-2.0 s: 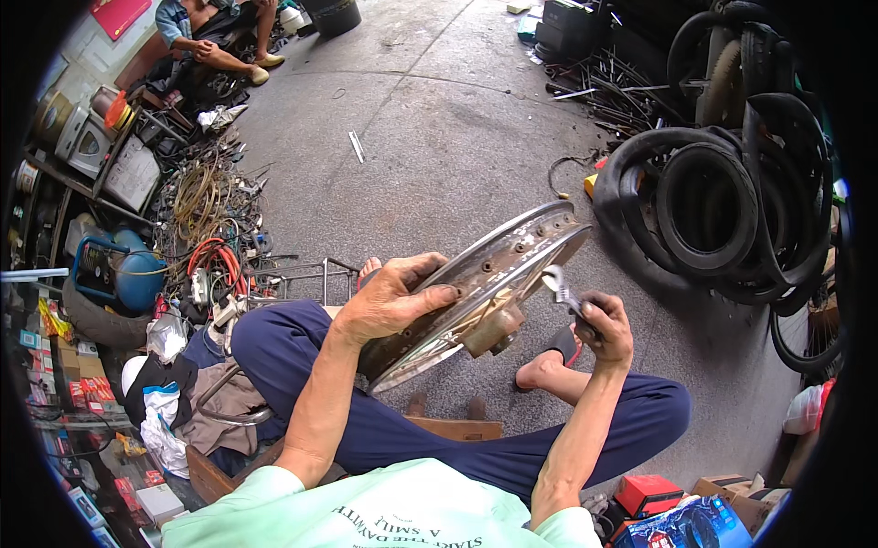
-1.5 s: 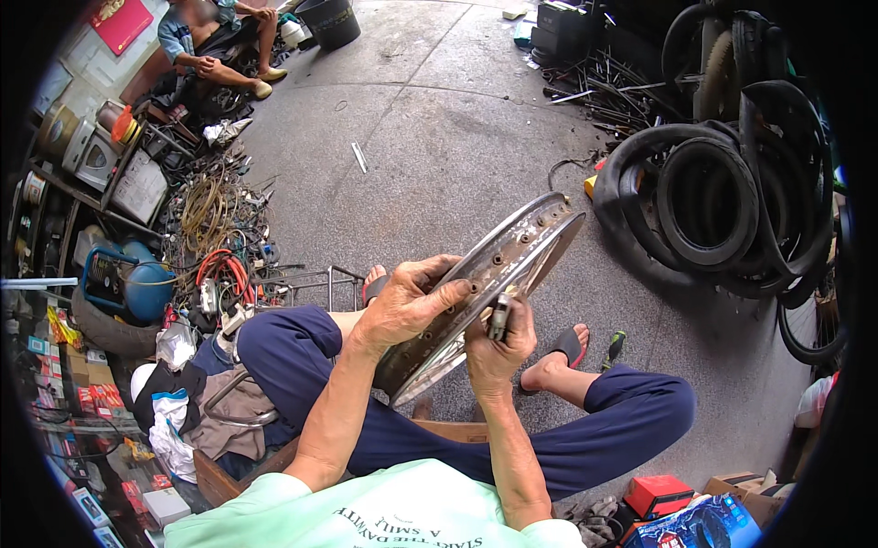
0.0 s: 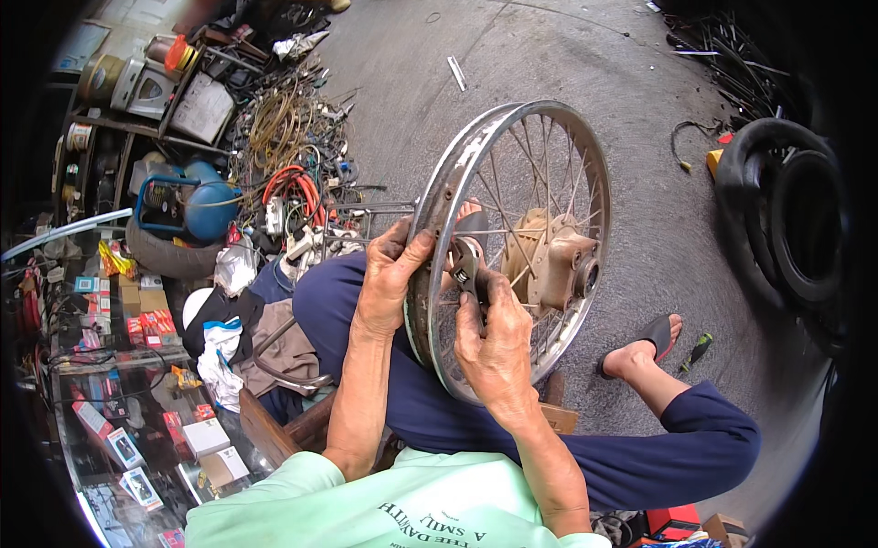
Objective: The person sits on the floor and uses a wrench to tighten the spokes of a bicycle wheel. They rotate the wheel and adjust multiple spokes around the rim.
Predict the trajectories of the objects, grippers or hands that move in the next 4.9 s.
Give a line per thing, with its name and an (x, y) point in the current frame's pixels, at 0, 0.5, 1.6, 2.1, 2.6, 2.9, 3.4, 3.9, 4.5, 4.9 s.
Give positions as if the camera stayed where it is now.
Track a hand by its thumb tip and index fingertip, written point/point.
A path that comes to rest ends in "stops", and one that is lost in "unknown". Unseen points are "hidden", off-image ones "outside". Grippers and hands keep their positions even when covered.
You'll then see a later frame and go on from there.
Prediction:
rusty spoked metal wheel: (510, 249) (513, 246) (523, 267) (517, 261) stops
silver adjustable wrench: (473, 282) (479, 289) (570, 245) (583, 302) (493, 328) (558, 236) (571, 340) (489, 357) (514, 339) (561, 270)
left hand: (428, 232)/(442, 231) (445, 245)/(454, 233) (461, 250)/(470, 228) (454, 251)/(463, 234) (456, 252)/(462, 233) (456, 254)/(465, 236) (449, 248)/(464, 242) (451, 250)/(467, 235) (458, 257)/(467, 234) (461, 259)/(470, 235)
right hand: (471, 297)/(477, 273) (466, 306)/(484, 275) (589, 236)/(570, 228) (579, 289)/(567, 276) (482, 328)/(491, 303) (551, 223)/(537, 216) (560, 337)/(562, 316) (480, 357)/(487, 340) (490, 325)/(496, 309) (569, 247)/(553, 251)

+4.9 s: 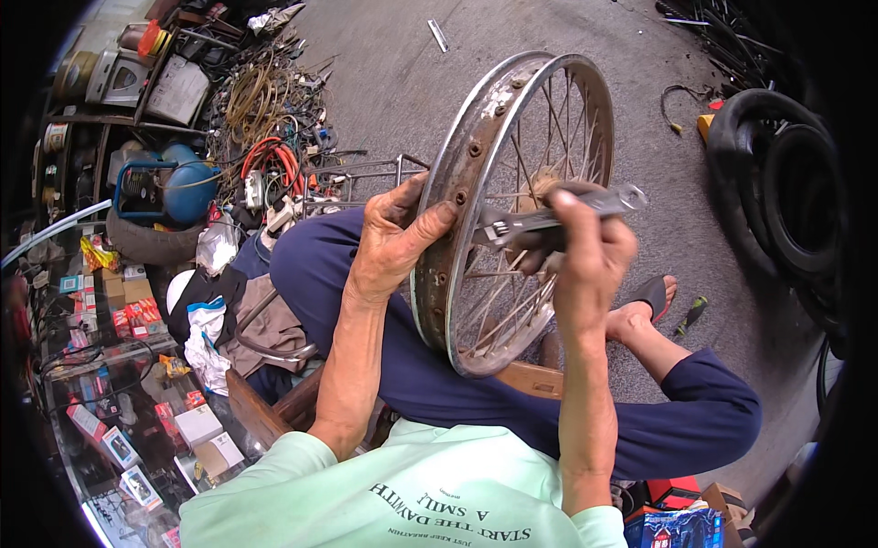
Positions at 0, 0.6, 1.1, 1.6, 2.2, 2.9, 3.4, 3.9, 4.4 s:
silver adjustable wrench: (560, 216) (494, 347) (478, 345) (481, 341) (536, 246) (597, 303) (483, 349) (476, 347) (475, 347)
left hand: (450, 207)/(458, 183) (448, 203)/(458, 190) (439, 201)/(445, 185) (446, 201)/(457, 189) (471, 224)/(479, 184) (440, 196)/(455, 168) (436, 203)/(448, 170) (438, 208)/(452, 173) (447, 216)/(454, 186)
right hand: (568, 190)/(549, 196) (483, 353)/(491, 330) (465, 354)/(471, 330) (473, 348)/(471, 328) (530, 227)/(502, 236) (604, 304)/(598, 289) (471, 360)/(476, 338) (472, 360)/(472, 339) (470, 354)/(467, 336)

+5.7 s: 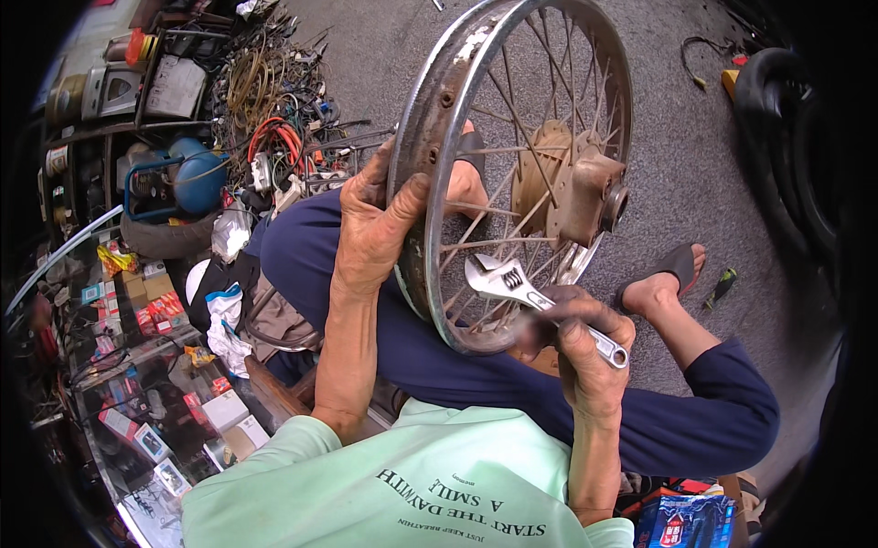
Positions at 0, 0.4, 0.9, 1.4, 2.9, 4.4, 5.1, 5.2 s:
rusty spoked metal wheel: (513, 170) (509, 166) (510, 167) (619, 190) (692, 198) (634, 189) (656, 196) (656, 195)
silver adjustable wrench: (546, 307) (555, 317) (554, 315) (663, 355) (644, 395) (619, 360) (624, 366) (626, 365)
left hand: (435, 174)/(443, 144) (440, 185)/(448, 144) (449, 186)/(454, 138) (616, 186)/(637, 150) (672, 244)/(697, 212) (597, 280)/(619, 252) (621, 276)/(643, 251) (624, 274)/(644, 246)
right hand: (556, 330)/(541, 304) (569, 327)/(550, 297) (551, 316)/(534, 269) (661, 328)/(658, 271) (632, 354)/(678, 328) (588, 326)/(635, 295) (599, 328)/(637, 309) (599, 329)/(636, 307)

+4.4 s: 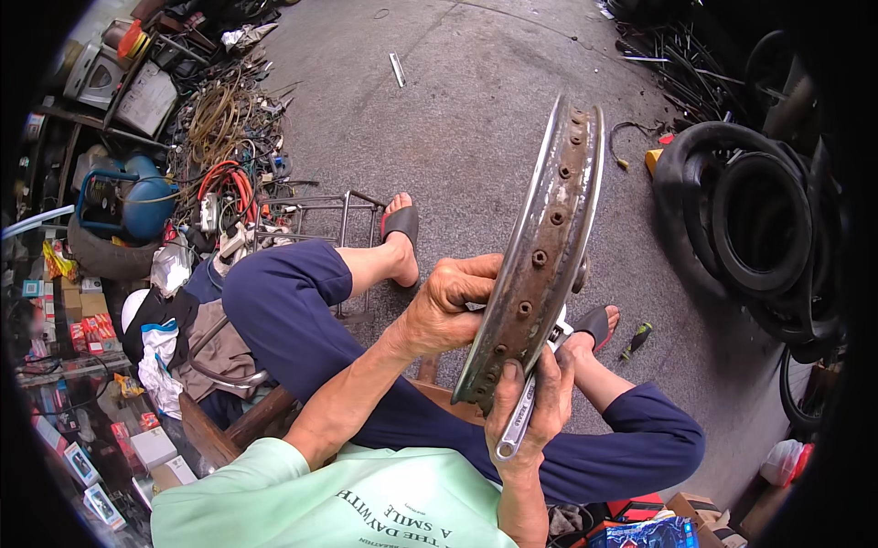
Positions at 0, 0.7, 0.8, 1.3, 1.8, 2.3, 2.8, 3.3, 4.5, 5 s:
rusty spoked metal wheel: (540, 258) (558, 262) (558, 262) (522, 235) (491, 235) (496, 230) (496, 237) (507, 246) (481, 248) (487, 250)
silver adjustable wrench: (532, 388) (537, 394) (539, 392) (483, 345) (456, 355) (440, 363) (454, 371) (528, 323) (446, 379) (446, 385)
left hand: (511, 328)/(527, 305) (530, 324)/(547, 303) (532, 323)/(547, 299) (441, 194)/(472, 214) (428, 210)/(433, 225) (430, 219)/(433, 229) (428, 233)/(433, 236) (441, 250)/(449, 240) (408, 248)/(412, 249) (419, 255)/(420, 250)
right hand: (505, 364)/(541, 336) (514, 366)/(544, 348) (514, 365)/(544, 347) (447, 329)/(487, 303) (435, 350)/(463, 316) (422, 354)/(447, 324) (436, 361)/(460, 328) (480, 316)/(484, 297) (428, 368)/(436, 351) (422, 377)/(436, 356)

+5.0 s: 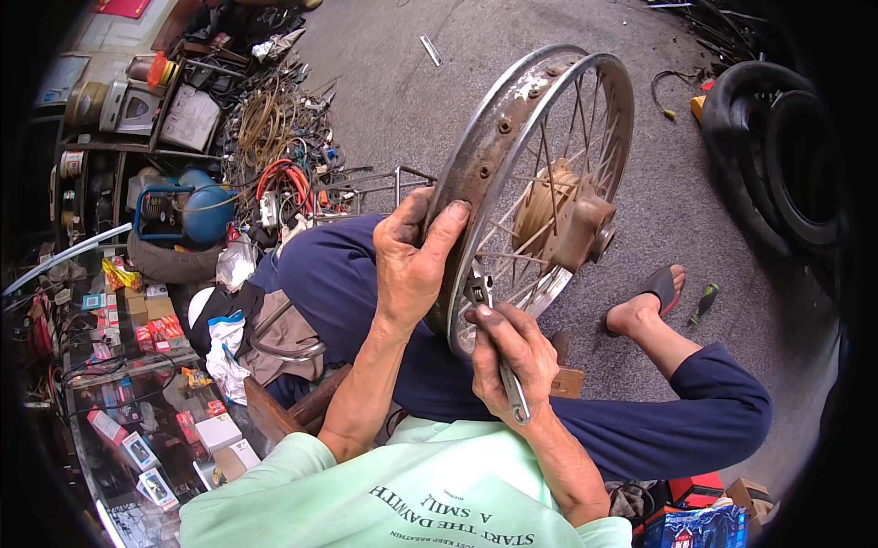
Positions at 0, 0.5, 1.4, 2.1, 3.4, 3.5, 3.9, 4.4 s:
rusty spoked metal wheel: (528, 196) (537, 199) (533, 196) (567, 198) (554, 180) (548, 178) (536, 183) (540, 192)
silver adjustable wrench: (497, 340) (508, 368) (532, 274) (595, 301) (533, 303) (527, 298) (504, 298) (583, 200)
left hand: (459, 206)/(461, 203) (467, 192)/(468, 201) (472, 182)/(476, 186) (505, 281)/(495, 230) (500, 250)/(470, 136) (495, 250)/(462, 138) (488, 253)/(455, 146) (497, 250)/(463, 155)
right hand: (472, 333)/(484, 308) (491, 363)/(499, 340) (489, 287)/(487, 273) (559, 295)/(559, 283) (508, 308)/(538, 263) (499, 303)/(533, 254) (476, 307)/(508, 256) (559, 186)/(548, 188)

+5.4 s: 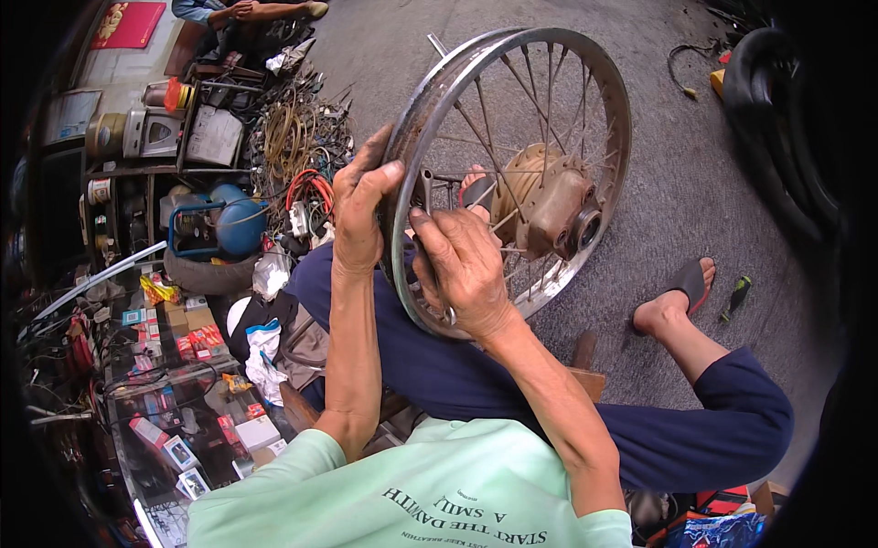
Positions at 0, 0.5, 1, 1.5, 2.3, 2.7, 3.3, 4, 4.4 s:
rusty spoked metal wheel: (505, 181) (485, 185) (489, 184) (486, 190) (512, 205) (548, 215) (570, 222) (556, 223) (551, 207)
silver adjustable wrench: (434, 253) (512, 118) (442, 256) (484, 204) (517, 260) (539, 273) (626, 208) (589, 222) (570, 206)
left hand: (389, 168)/(400, 126) (394, 162)/(395, 128) (397, 161)/(398, 126) (398, 167)/(401, 131) (453, 190)/(467, 146) (487, 198)/(503, 157) (498, 227)/(507, 183) (509, 159)/(527, 130) (504, 162)/(524, 144)
right hand: (423, 246)/(415, 212) (500, 93)/(479, 107) (426, 258)/(425, 228) (447, 188)/(442, 180) (504, 232)/(495, 200) (531, 243)/(527, 212) (595, 184)/(603, 160) (558, 193)/(563, 184) (551, 193)/(549, 175)

